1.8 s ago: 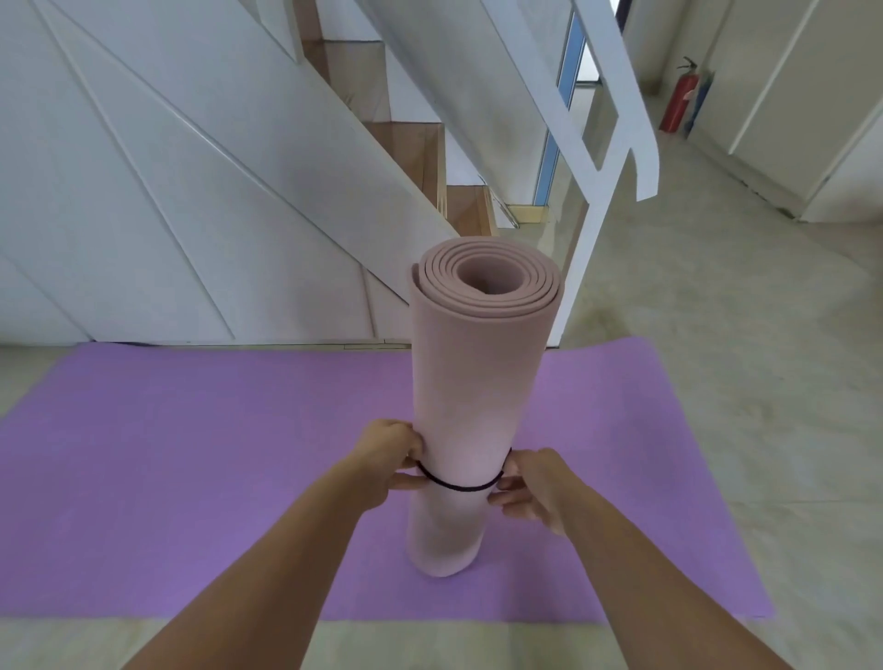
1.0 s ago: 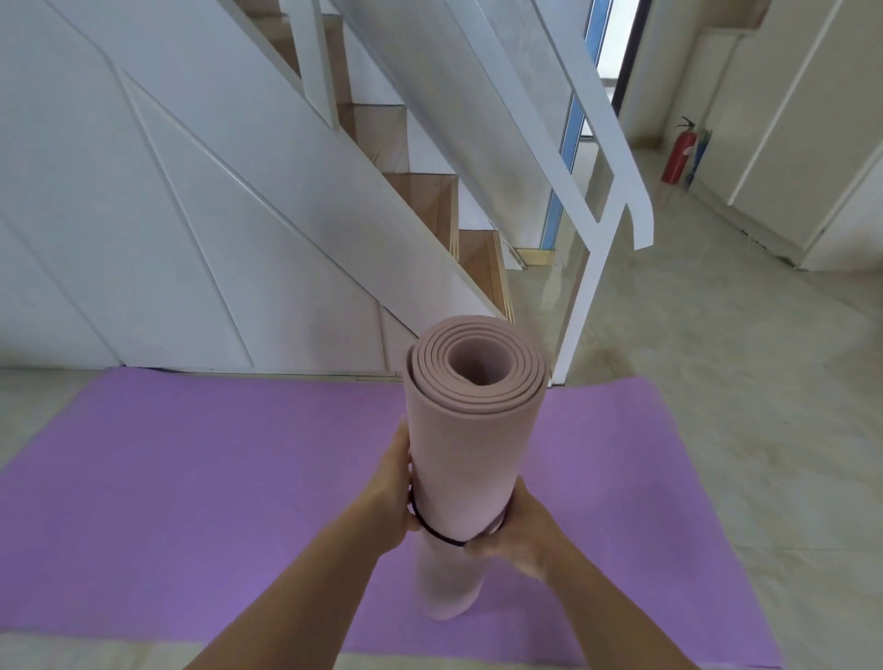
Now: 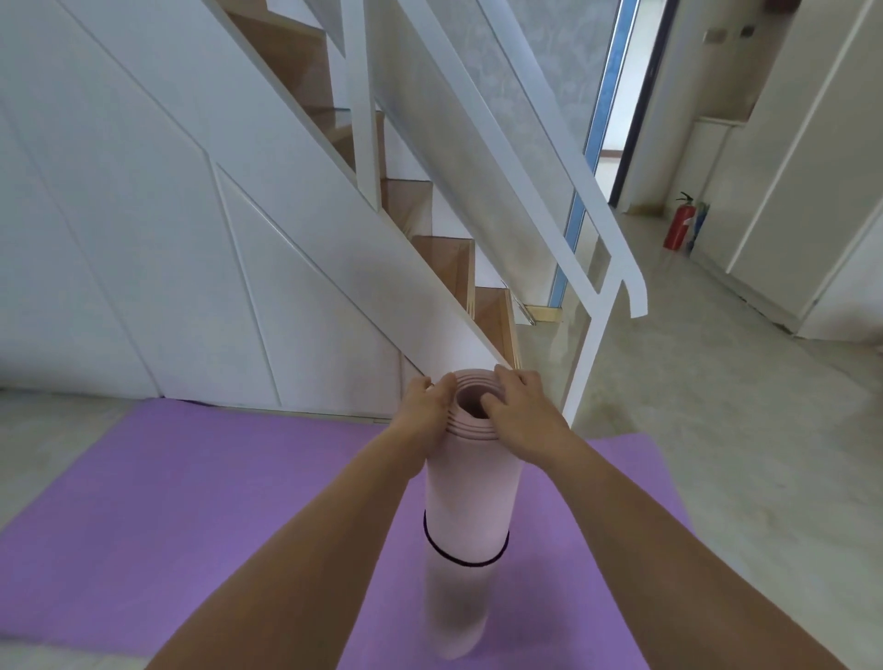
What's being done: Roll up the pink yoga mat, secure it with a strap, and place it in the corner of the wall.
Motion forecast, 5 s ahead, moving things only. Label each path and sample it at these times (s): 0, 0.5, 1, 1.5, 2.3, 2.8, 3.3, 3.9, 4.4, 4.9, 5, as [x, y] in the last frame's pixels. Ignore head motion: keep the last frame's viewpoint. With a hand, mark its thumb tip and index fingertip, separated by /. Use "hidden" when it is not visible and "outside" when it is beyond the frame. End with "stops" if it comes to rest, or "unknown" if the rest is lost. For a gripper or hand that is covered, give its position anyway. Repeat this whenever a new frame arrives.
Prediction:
pink rolled yoga mat: [466, 518] [463, 497] [392, 411] [165, 296] outside outside outside outside outside outside outside
black elastic strap: [466, 564] [465, 535] [406, 453] [157, 405] outside outside hidden hidden hidden hidden hidden
left hand: [453, 371]/[447, 385] [455, 347]/[455, 368] [341, 272]/[328, 264] outside outside outside outside outside outside outside outside
right hand: [486, 390]/[495, 365] [439, 369]/[475, 340] [385, 266]/[388, 245] [41, 113]/[87, 144] outside outside outside outside outside outside outside

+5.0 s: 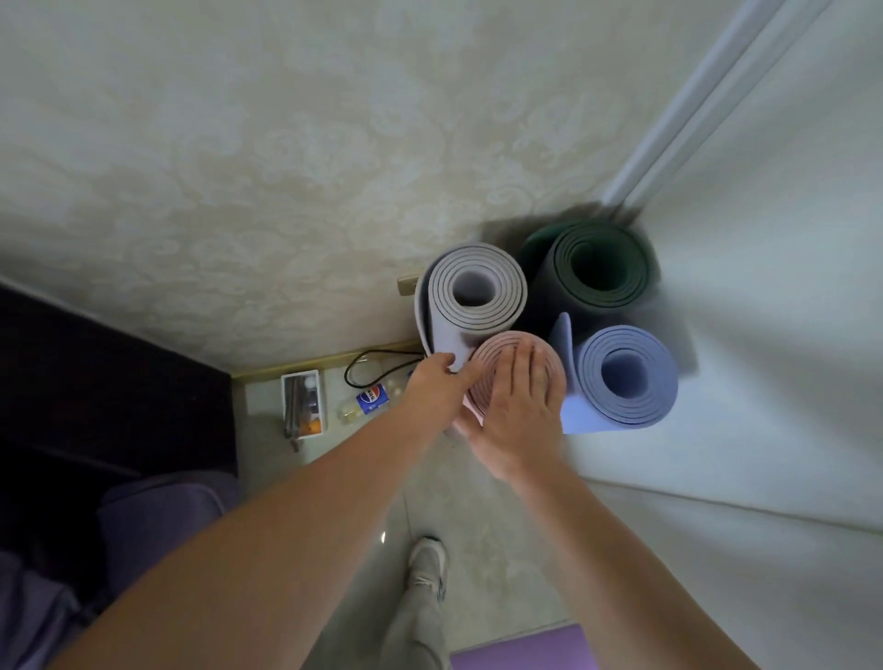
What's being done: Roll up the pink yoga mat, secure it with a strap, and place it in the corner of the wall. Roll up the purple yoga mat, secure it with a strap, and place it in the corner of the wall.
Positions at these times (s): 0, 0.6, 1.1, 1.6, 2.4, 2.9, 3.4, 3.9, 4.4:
pink rolled yoga mat: [510, 377] [491, 404] [491, 404] [491, 404] hidden hidden hidden hidden hidden
purple yoga mat: [527, 652] [527, 652] [527, 652] [527, 652] [527, 652] [527, 652] [527, 652] outside outside

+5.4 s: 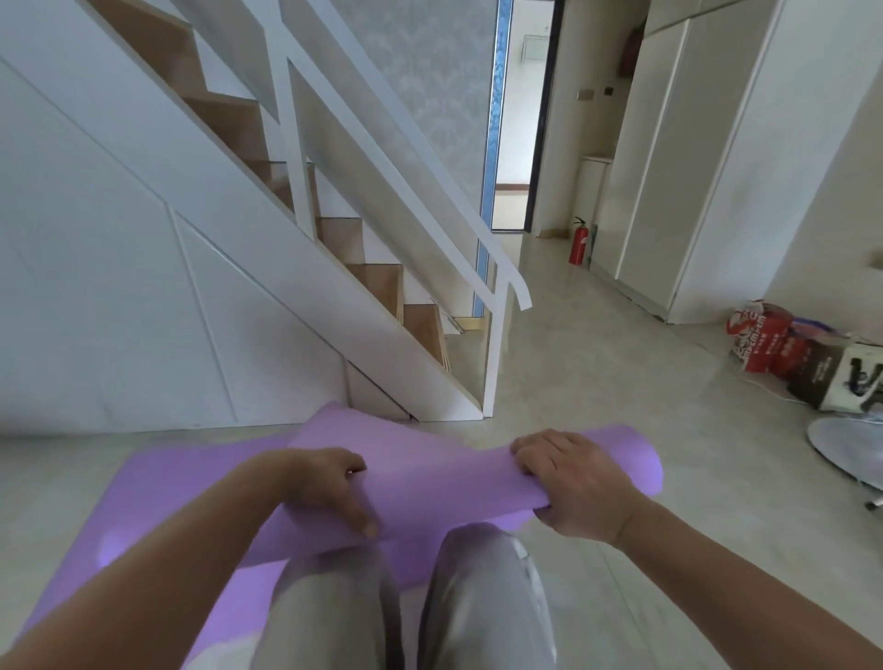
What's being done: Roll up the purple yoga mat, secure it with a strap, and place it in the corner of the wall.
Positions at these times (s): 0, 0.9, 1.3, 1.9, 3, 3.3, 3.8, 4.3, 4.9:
purple yoga mat: [386, 490] [365, 522] [395, 527] [390, 547] [451, 542] [447, 523] [427, 521] [438, 528] [433, 536]
left hand: [368, 531]/[360, 469] [384, 615]/[377, 567] [394, 617]/[383, 571] [414, 611]/[392, 583] [429, 580]/[452, 549] [408, 557]/[414, 549] [404, 592]/[375, 578] [421, 601]/[426, 556] [443, 545]/[415, 534]
right hand: [537, 497]/[525, 466] [433, 593]/[472, 555] [469, 593]/[496, 612] [497, 561]/[523, 589] [552, 586]/[574, 619] [521, 536]/[557, 587] [501, 533]/[532, 562] [525, 540]/[555, 571] [529, 571]/[551, 582]

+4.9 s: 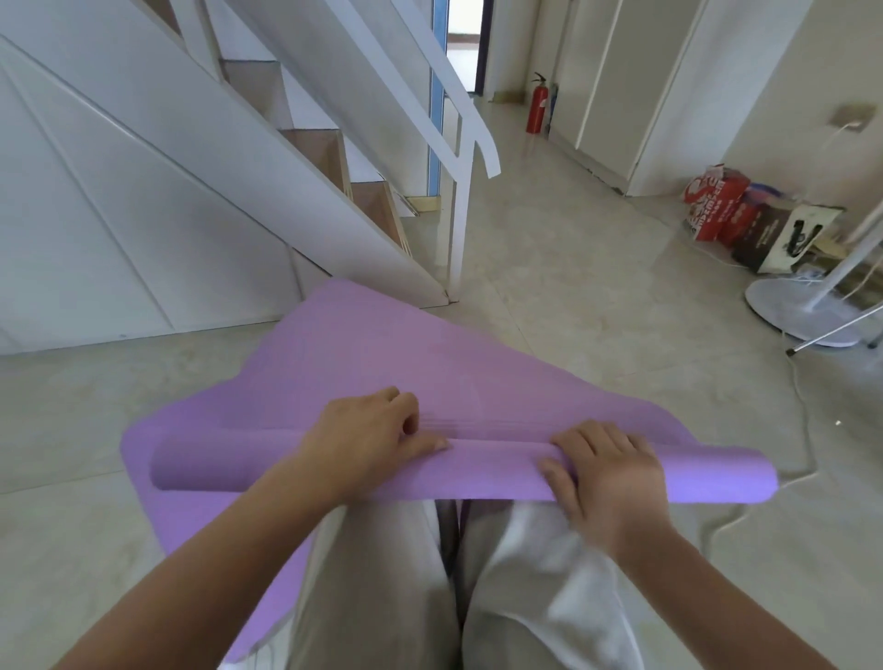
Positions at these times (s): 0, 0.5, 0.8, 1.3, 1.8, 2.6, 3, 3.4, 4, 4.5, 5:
purple yoga mat: [435, 421] [446, 408] [441, 451] [435, 428] [449, 436] [471, 473] [473, 478] [469, 441] [479, 461] [499, 427] [468, 395]
left hand: [451, 429]/[414, 421] [468, 466]/[411, 437] [463, 502]/[419, 470] [455, 482]/[430, 452] [423, 567]/[430, 464] [440, 584]/[445, 487] [474, 550]/[463, 500] [438, 496]/[449, 419] [457, 546]/[463, 453] [416, 526]/[421, 427] [403, 427]/[396, 390]
right hand: [546, 444]/[562, 451] [540, 435]/[560, 435] [530, 449]/[571, 469] [509, 472]/[544, 454] [530, 476]/[563, 465] [557, 540]/[555, 488] [569, 574]/[547, 457] [537, 489]/[529, 430] [578, 552]/[577, 467] [584, 556]/[583, 459] [524, 467]/[534, 379]

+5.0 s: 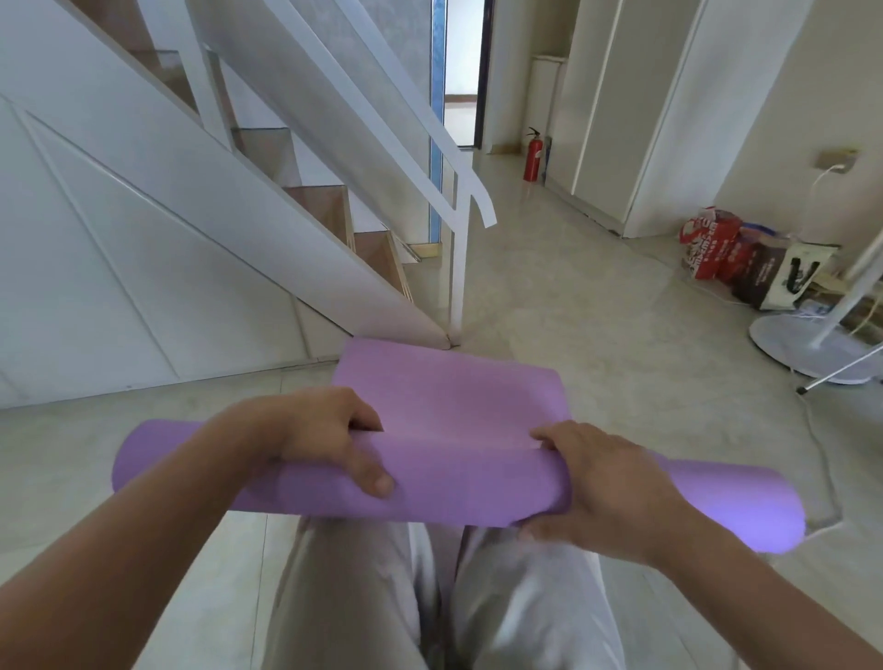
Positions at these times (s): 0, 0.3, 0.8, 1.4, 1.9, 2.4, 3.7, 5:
purple yoga mat: [458, 456] [460, 423] [455, 446] [451, 486] [445, 509] [445, 484] [438, 539] [445, 528]
left hand: [390, 492]/[386, 451] [400, 499]/[394, 422] [397, 506]/[376, 457] [424, 551]/[416, 454] [406, 577]/[399, 514] [423, 564]/[437, 468] [423, 636]/[427, 528] [382, 589]/[408, 485]
right hand: [517, 534]/[527, 435] [510, 455]/[525, 428] [527, 494]/[527, 440] [516, 561]/[536, 484] [550, 600]/[532, 477] [521, 550]/[517, 456] [570, 616]/[528, 520] [562, 577]/[508, 487]

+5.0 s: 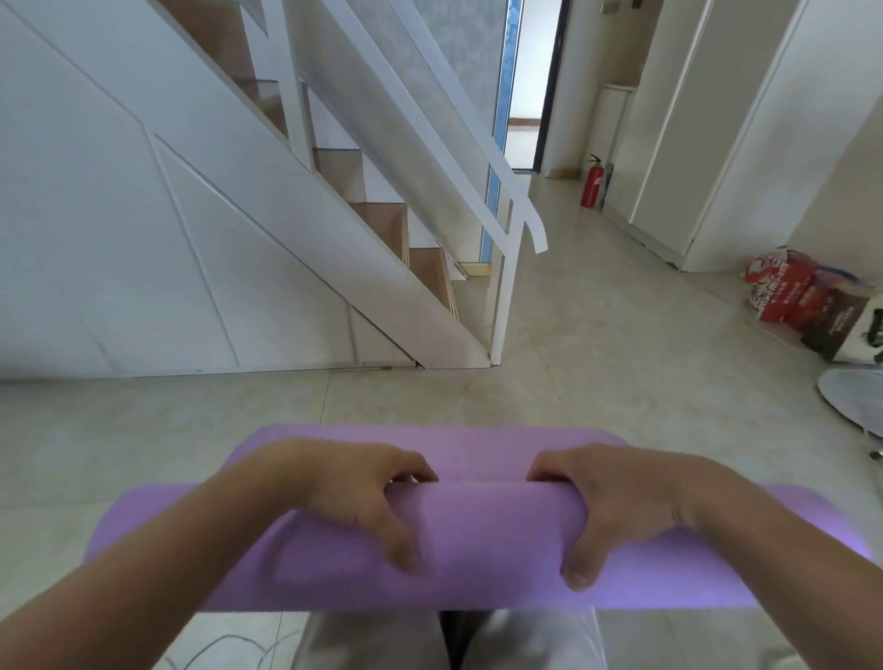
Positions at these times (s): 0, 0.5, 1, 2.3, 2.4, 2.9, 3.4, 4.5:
purple yoga mat: [469, 528] [480, 528] [471, 495] [448, 528] [447, 527] [441, 517] [442, 499] [477, 451]
left hand: [410, 570]/[439, 486] [423, 590]/[444, 480] [434, 541]/[451, 438] [404, 615]/[441, 480] [399, 639]/[441, 482] [430, 577]/[439, 493] [435, 572]/[447, 485] [442, 539]/[480, 401]
right hand: [572, 587]/[531, 500] [537, 609]/[497, 478] [547, 513]/[512, 453] [542, 580]/[505, 509] [529, 566]/[506, 525] [534, 592]/[486, 489] [527, 617]/[483, 461] [521, 500]/[491, 413]

